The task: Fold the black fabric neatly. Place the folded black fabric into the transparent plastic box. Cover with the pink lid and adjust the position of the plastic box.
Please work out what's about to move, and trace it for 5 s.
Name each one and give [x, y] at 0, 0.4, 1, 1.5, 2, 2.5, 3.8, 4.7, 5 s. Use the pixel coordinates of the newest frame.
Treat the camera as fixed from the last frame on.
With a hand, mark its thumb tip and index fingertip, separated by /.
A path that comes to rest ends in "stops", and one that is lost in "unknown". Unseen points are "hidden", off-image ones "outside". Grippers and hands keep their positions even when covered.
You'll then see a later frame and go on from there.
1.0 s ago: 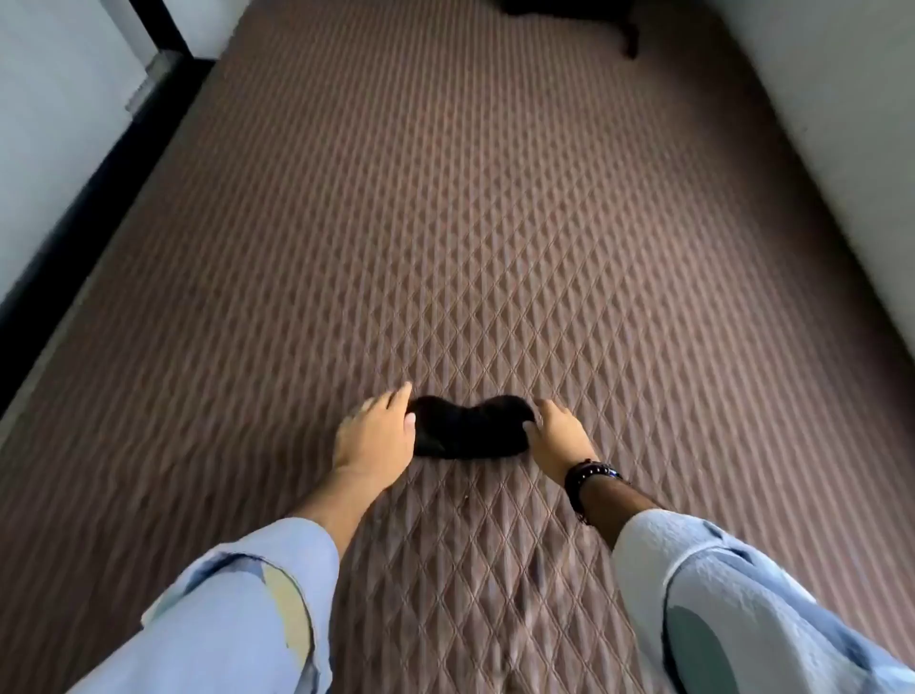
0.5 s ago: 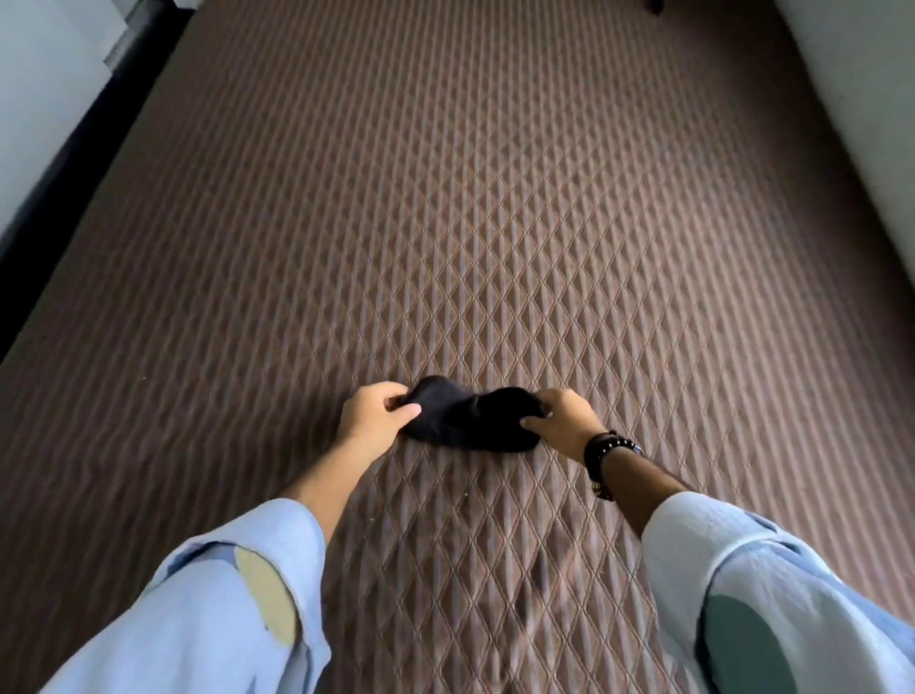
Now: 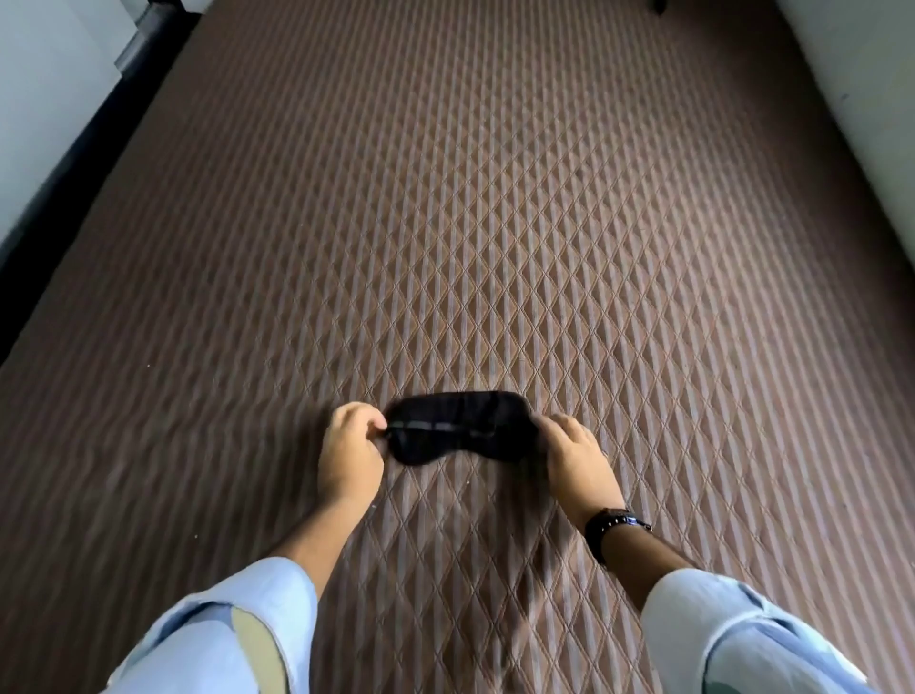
black fabric eye mask: [462, 425] [464, 425] [458, 421] [496, 418] [505, 421] outside hidden hidden hidden
left hand: [363, 445]/[384, 431] [399, 416]/[388, 415] [404, 403]/[395, 399] [488, 437]/[499, 424] [487, 426]/[469, 426] outside unknown
right hand: [547, 448]/[536, 415] [522, 424]/[548, 409] [497, 423]/[501, 422] [531, 420]/[535, 423] [526, 431]/[519, 433] outside unknown

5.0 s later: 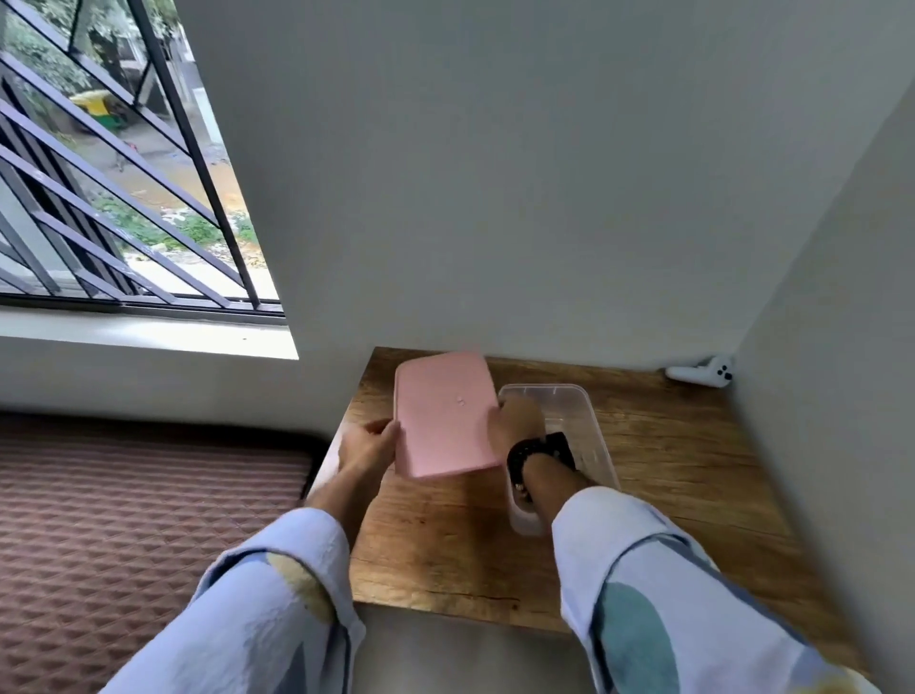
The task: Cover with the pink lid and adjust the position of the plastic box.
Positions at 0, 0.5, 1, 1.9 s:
pink plastic lid: [446, 415] [543, 445] [543, 449] [541, 458]
left hand: [397, 427]/[398, 425] [503, 450]/[500, 443] [507, 438]/[499, 422] [508, 396]/[499, 401]
right hand: [501, 406]/[499, 410] [609, 442]/[601, 446] [603, 437]/[597, 445] [591, 398]/[581, 407]

